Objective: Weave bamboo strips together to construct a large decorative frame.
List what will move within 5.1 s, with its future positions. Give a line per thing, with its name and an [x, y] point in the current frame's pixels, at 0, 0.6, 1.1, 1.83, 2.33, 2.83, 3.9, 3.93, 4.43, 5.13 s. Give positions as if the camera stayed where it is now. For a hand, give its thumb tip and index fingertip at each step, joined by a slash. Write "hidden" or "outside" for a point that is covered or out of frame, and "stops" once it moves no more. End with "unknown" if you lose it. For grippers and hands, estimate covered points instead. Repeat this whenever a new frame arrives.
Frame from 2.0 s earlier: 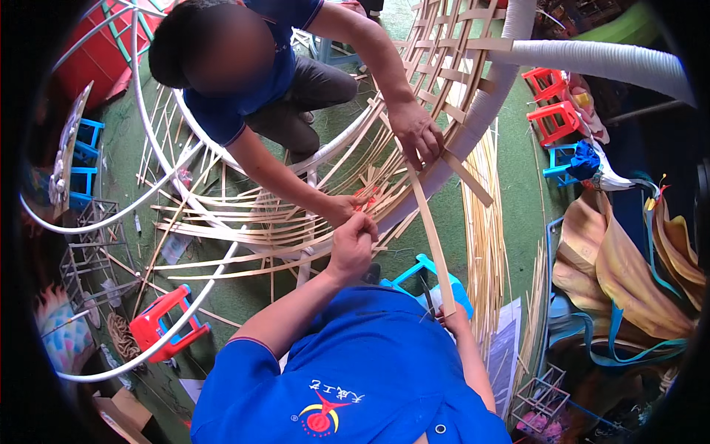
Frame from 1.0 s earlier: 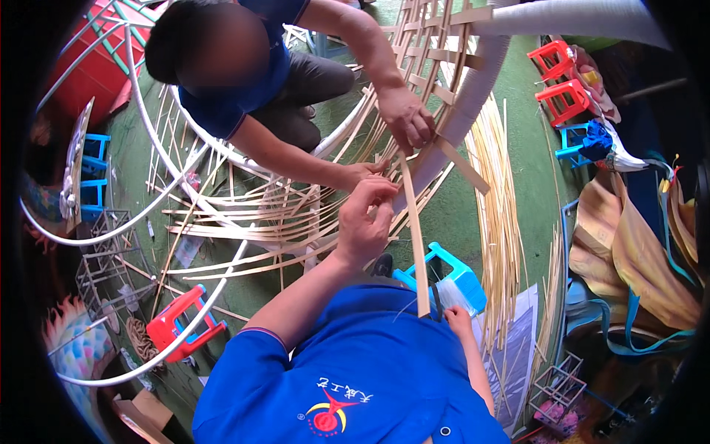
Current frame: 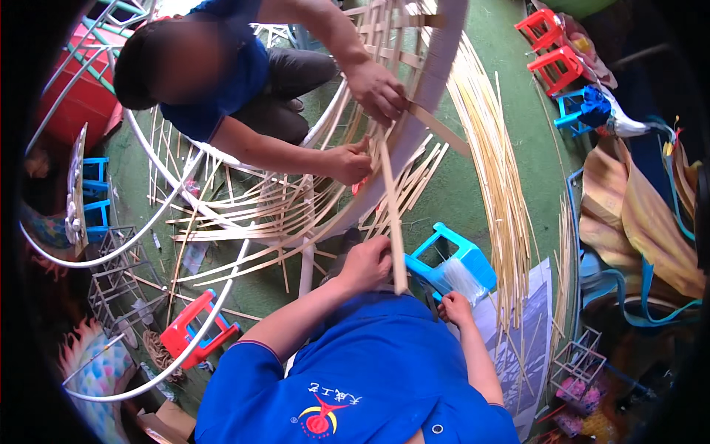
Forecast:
white zip tie: hidden hidden hidden hidden [443, 272] [448, 286] [445, 233] [445, 233] [485, 188] [499, 173]
left hand: [390, 254]/[392, 249] [425, 291]/[416, 290] [437, 250]/[443, 244] [417, 252]/[411, 251] [433, 266]/[430, 267] [432, 274]/[428, 273] [392, 240]/[389, 238] [391, 237]/[388, 235] [370, 214]/[370, 212] [375, 161]/[374, 161]
right hand: [442, 297]/[440, 302] [439, 307]/[439, 310] [452, 283]/[459, 279] [455, 282]/[460, 278] [454, 287]/[449, 287] [464, 302]/[460, 301] [475, 232]/[477, 236] [476, 230]/[478, 233] [493, 185]/[494, 189] [512, 177]/[508, 176]

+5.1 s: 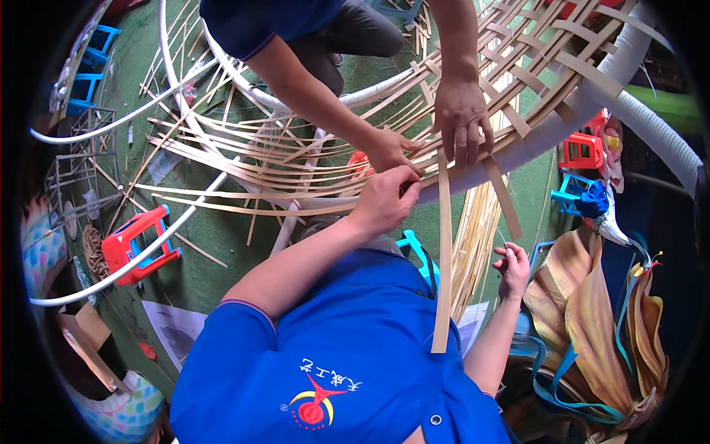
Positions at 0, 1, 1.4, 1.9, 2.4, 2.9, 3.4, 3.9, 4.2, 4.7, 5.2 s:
left hand: [420, 185]/[417, 182] [440, 134]/[439, 130] [451, 147]/[465, 141] [447, 149]/[449, 144] [450, 158]/[446, 156] [445, 163]/[447, 157] [449, 158]/[448, 155] [450, 161]/[452, 152] [447, 153]/[449, 136] [438, 153]/[435, 144] [435, 149]/[436, 144]
right hand: [510, 247]/[507, 243] [497, 198]/[494, 192] [506, 203]/[504, 198] [490, 173]/[484, 164] [488, 157]/[484, 140] [476, 157]/[477, 142] [472, 160]/[470, 143] [474, 158]/[465, 142] [463, 154]/[456, 138] [465, 147]/[453, 138] [462, 148]/[454, 141]

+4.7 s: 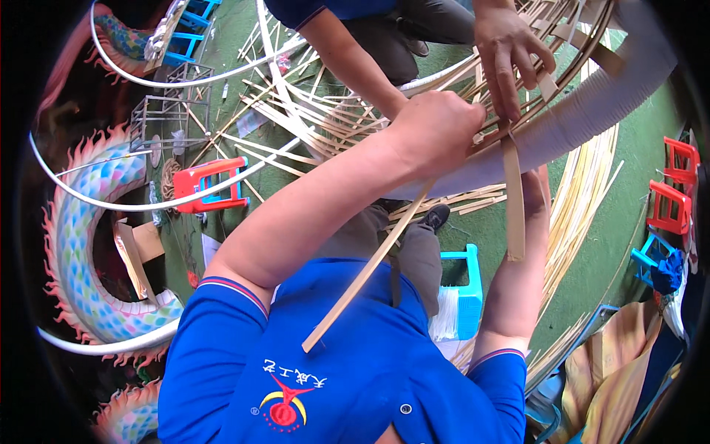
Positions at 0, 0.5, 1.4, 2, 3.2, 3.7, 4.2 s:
white zip tie: hidden hidden hidden [483, 182] [482, 134] [452, 106] [449, 103]
left hand: [465, 136]/[462, 125] [455, 128]/[458, 122] [445, 122]/[448, 121] [454, 160]/[457, 152] [455, 116]/[456, 107] [415, 99]/[418, 85] [409, 99]/[414, 91]
right hand: [512, 141]/[503, 131] [507, 141]/[501, 132] [515, 157]/[507, 145] [516, 193]/[511, 183] [523, 170]/[522, 154] [519, 178]/[518, 157] [519, 172]/[518, 155]

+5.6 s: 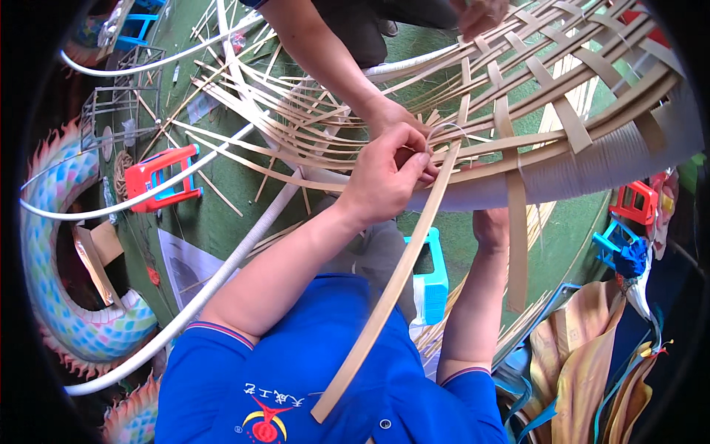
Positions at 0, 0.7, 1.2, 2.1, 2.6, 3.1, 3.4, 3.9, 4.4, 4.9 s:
white zip tie: [448, 124] [444, 118] [442, 114] [447, 117] [443, 114] [436, 127] [432, 126] hidden hidden hidden
left hand: [426, 154]/[425, 154] [428, 159]/[425, 156] [433, 162]/[428, 159] [421, 181]/[426, 165] [422, 183]/[419, 171] [418, 185]/[422, 172] [422, 183]/[431, 172] [426, 190]/[437, 172] [436, 185]/[437, 166] [445, 181]/[437, 159]
right hand: [481, 178]/[475, 168] [473, 162]/[458, 153] [481, 157]/[458, 145] [463, 162]/[451, 148] [457, 157]/[446, 145] [457, 159]/[446, 131] [454, 146]/[440, 127] [467, 145]/[445, 137] [479, 155]/[463, 153] [479, 147]/[459, 139]

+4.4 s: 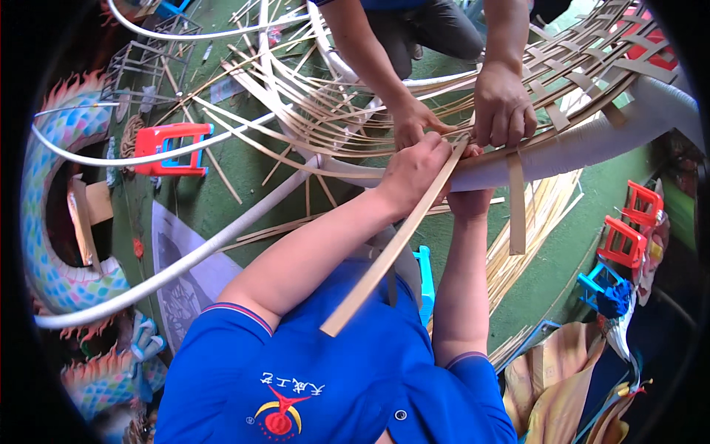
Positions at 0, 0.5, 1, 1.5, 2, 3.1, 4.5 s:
white zip tie: hidden hidden hidden [447, 153] [450, 155] [474, 185] hidden
left hand: [446, 173]/[449, 157] [454, 171]/[449, 154] [431, 187]/[424, 168] [448, 173]/[443, 164] [450, 187]/[443, 182] [467, 186]/[467, 184] [466, 198]/[474, 183]
right hand: [484, 156]/[472, 152] [485, 152]/[469, 142] [471, 136]/[453, 137] [473, 131]/[449, 130] [484, 153]/[473, 147] [489, 176]/[480, 178] [484, 179]/[473, 185]

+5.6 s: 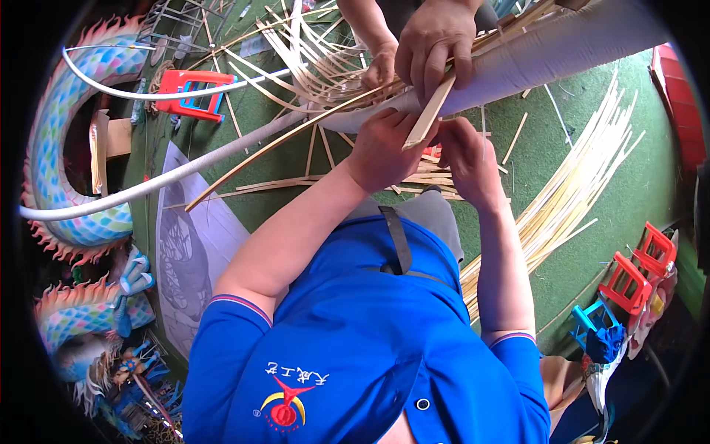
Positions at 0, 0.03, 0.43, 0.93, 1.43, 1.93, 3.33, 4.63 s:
left hand: [428, 138]/[439, 118] [428, 138]/[439, 119] [427, 140]/[435, 122] [408, 124]/[404, 96] [420, 128]/[422, 72] [419, 125]/[432, 76] [335, 134]/[337, 109] [347, 157]/[350, 152]
right hand: [440, 132]/[435, 133] [440, 133]/[436, 133] [444, 134]/[447, 131] [454, 139]/[455, 136] [463, 149]/[460, 139] [452, 148]/[452, 146] [418, 199]/[425, 193] [437, 107]/[432, 110]

